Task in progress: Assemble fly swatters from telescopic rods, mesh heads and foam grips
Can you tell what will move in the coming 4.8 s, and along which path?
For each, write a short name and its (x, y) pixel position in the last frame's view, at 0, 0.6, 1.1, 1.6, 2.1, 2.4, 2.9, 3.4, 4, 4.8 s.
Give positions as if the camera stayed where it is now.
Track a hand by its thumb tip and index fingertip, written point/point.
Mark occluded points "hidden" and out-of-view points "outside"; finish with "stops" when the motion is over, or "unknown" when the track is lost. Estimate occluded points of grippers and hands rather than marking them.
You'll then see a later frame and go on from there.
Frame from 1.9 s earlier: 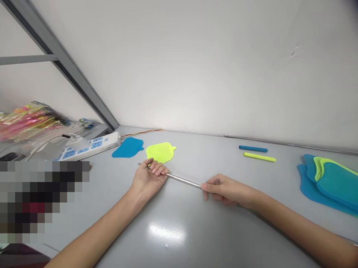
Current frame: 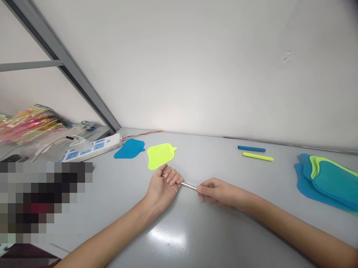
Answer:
silver telescopic metal rod: (192, 187) (191, 186) (190, 193) (190, 195) stops
left hand: (170, 165)/(164, 178) (165, 163)/(157, 175) (164, 170)/(157, 183) (164, 172)/(156, 187) (165, 174)/(158, 188) (165, 174)/(159, 188) (166, 175)/(161, 189) stops
right hand: (197, 187)/(204, 201) (199, 187)/(206, 201) (198, 193)/(208, 207) (198, 196)/(207, 210) (197, 197)/(206, 211) (197, 197)/(205, 211) (196, 198)/(202, 214) stops

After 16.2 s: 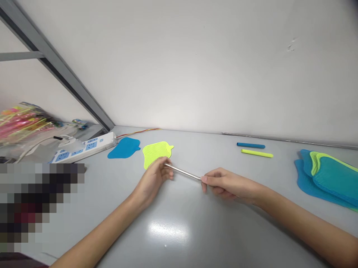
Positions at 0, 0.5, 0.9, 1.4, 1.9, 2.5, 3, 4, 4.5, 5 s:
silver telescopic metal rod: (195, 176) (194, 181) (195, 183) (198, 185) (196, 204) (194, 201) (195, 200) (193, 194) (197, 186) (195, 184)
left hand: (166, 157)/(171, 161) (176, 178)/(178, 180) (173, 179)/(174, 186) (175, 183)/(177, 190) (189, 203)/(192, 214) (192, 204)/(192, 214) (194, 201)/(193, 210) (189, 193)/(184, 202) (177, 178)/(178, 184) (176, 176)/(172, 185)
right hand: (204, 179)/(208, 194) (203, 182)/(207, 197) (203, 185)/(207, 200) (205, 187)/(211, 201) (198, 201)/(204, 219) (196, 201)/(203, 218) (196, 199)/(202, 214) (199, 193)/(199, 208) (203, 183)/(201, 198) (203, 185)/(202, 197)

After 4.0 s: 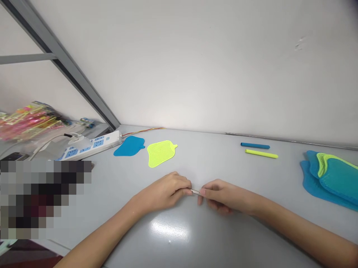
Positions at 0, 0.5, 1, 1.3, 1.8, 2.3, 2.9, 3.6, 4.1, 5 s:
silver telescopic metal rod: (197, 192) (200, 185) (199, 182) (199, 183) (200, 184) (202, 187) (201, 189) (200, 187) stops
left hand: (193, 190)/(187, 199) (181, 176)/(181, 182) (180, 174)/(176, 182) (181, 175)/(181, 181) (179, 177)/(178, 185) (177, 181)/(178, 189) (180, 185)/(181, 193) (185, 181)/(185, 188) (189, 186)/(190, 187) (190, 184)/(190, 189)
right hand: (202, 191)/(202, 206) (207, 182)/(204, 196) (207, 184)/(205, 195) (206, 184)/(205, 196) (208, 186)/(206, 198) (208, 188)/(206, 200) (207, 190)/(205, 201) (207, 188)/(204, 199) stops

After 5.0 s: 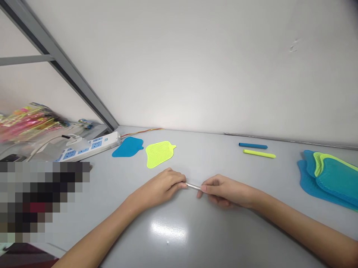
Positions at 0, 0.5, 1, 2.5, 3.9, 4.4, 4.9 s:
left hand: (188, 185)/(188, 189) (187, 184)/(186, 191) (185, 182)/(185, 190) (184, 181)/(181, 190) stops

